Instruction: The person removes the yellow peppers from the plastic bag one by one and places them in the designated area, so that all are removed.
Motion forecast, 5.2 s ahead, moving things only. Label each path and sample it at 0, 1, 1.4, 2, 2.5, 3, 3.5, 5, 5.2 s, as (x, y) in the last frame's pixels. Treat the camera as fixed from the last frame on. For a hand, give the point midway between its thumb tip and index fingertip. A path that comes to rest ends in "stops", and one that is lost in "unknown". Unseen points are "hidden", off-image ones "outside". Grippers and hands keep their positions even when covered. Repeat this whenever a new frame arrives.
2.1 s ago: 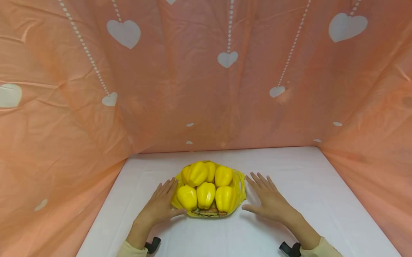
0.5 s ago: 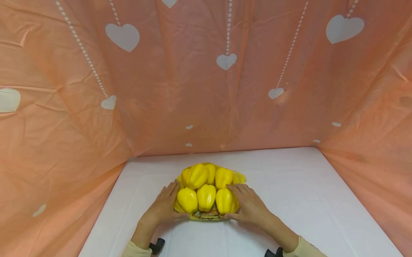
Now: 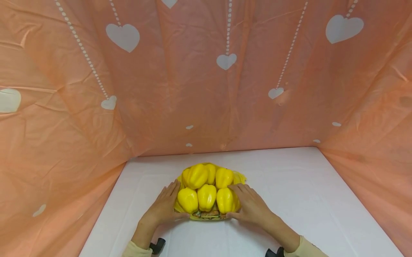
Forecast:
yellow bell pepper: (225, 201) (229, 197) (233, 192) (242, 182) (248, 176) (251, 172) (252, 170) stops
right hand: (225, 201) (229, 197) (233, 192) (243, 183) (250, 177) (252, 173) (252, 170) stops

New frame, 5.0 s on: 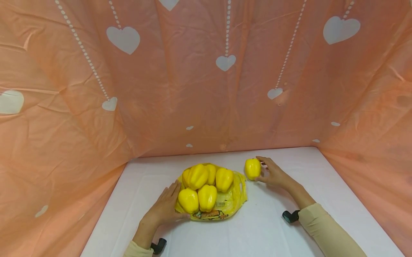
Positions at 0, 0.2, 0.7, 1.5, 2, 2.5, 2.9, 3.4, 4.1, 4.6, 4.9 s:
right hand: (253, 168) (253, 168) (250, 168) (236, 173) (230, 177) (226, 179) (224, 180) (224, 180) (225, 179) (226, 178) (228, 177)

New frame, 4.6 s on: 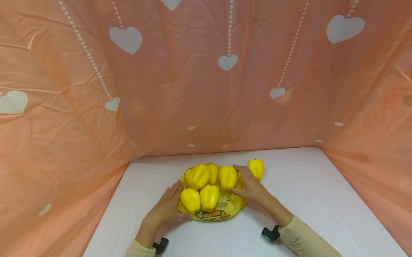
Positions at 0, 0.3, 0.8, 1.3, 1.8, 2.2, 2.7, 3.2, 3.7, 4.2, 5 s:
yellow bell pepper: (228, 178) (229, 177) (233, 174) (239, 172) (248, 169) (256, 167) (265, 163) (272, 162) (274, 163) (274, 166) (272, 168)
right hand: (228, 178) (230, 177) (234, 175) (240, 173) (250, 170) (257, 169) (267, 166) (274, 164) (276, 164) (275, 167) (273, 168)

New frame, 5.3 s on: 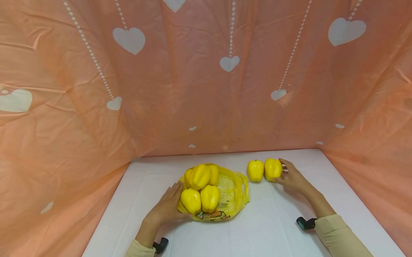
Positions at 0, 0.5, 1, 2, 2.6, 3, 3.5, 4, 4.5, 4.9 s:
right hand: (274, 170) (275, 169) (274, 167) (245, 170) (226, 173) (216, 176) (205, 177) (200, 177) stops

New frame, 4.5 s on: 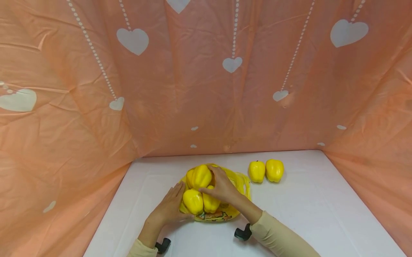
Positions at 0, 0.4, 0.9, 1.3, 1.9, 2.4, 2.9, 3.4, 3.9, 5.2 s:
yellow bell pepper: (202, 176) (202, 176) (204, 175) (208, 175) (216, 175) (226, 174) (237, 173) (248, 170) (259, 168) (290, 163)
right hand: (200, 177) (200, 177) (203, 176) (208, 176) (217, 176) (227, 175) (238, 175) (249, 173) (263, 170) (291, 165)

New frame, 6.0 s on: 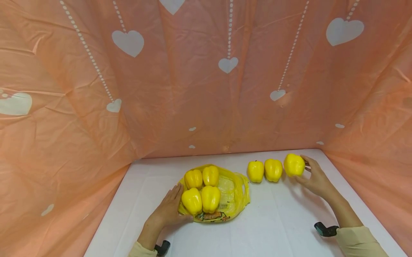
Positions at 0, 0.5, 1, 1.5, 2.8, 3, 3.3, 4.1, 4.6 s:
right hand: (295, 168) (294, 171) (292, 172) (292, 173) (289, 170) (286, 171) (279, 172) (254, 180) (241, 184)

